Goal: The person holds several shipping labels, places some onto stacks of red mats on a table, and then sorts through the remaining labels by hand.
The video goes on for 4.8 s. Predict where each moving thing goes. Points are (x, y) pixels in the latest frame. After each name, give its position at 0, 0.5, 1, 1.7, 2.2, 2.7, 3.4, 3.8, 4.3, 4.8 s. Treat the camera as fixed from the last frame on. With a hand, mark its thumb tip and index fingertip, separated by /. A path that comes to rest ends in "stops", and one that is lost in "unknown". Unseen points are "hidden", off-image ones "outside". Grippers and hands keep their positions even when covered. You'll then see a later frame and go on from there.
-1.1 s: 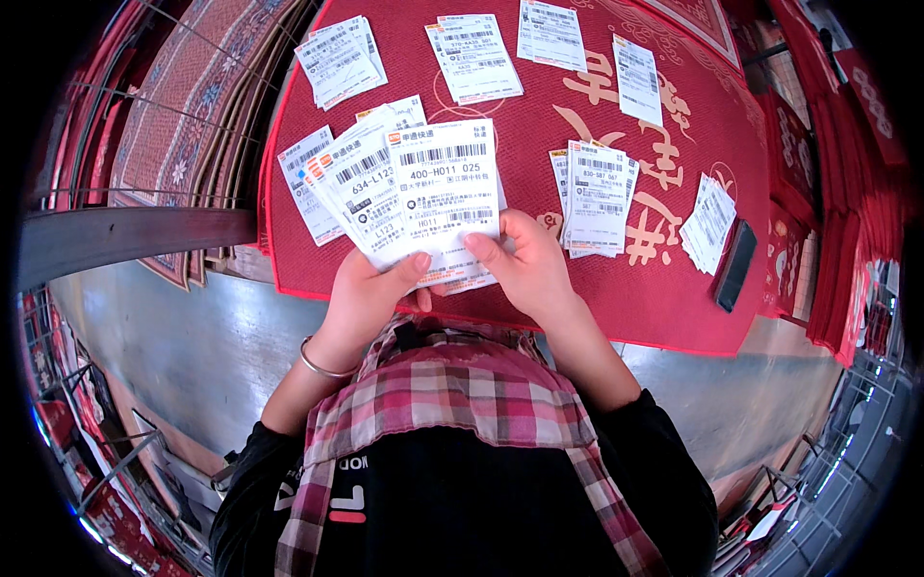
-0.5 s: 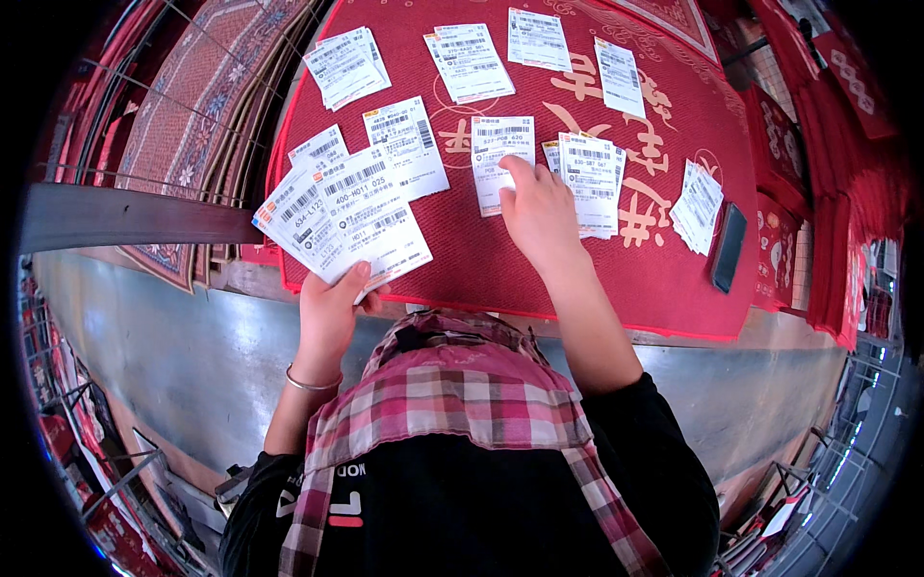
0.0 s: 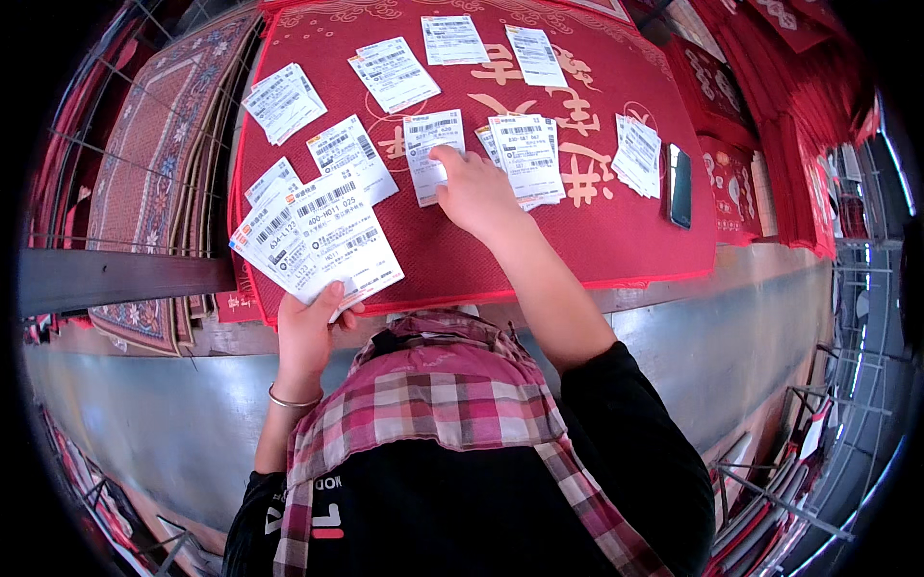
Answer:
bunch of white shipping labels: (321, 242) (389, 313) (368, 309) (360, 296) (370, 286) (382, 280) (340, 296) (353, 294) (358, 317) (350, 316)
single white shipping label: (436, 156) (446, 153) (450, 144) (658, 294) (515, 189) (464, 130) (406, 99) (437, 113) (414, 138) (310, 186)
left hand: (335, 281)/(343, 278) (377, 332)/(380, 325) (357, 326)/(363, 320) (345, 312)/(351, 302) (351, 303)/(356, 296) (358, 305)/(360, 294) (333, 329)/(334, 309) (339, 331)/(341, 315) (342, 345)/(344, 331) (339, 338)/(343, 324)
right hand: (446, 186)/(441, 154) (454, 199)/(450, 161) (459, 197)/(454, 168) (537, 273)/(516, 262) (542, 229)/(535, 200) (495, 163)/(492, 134) (444, 116)/(437, 89) (477, 135)/(469, 110) (447, 163)/(440, 139) (337, 208)/(333, 187)

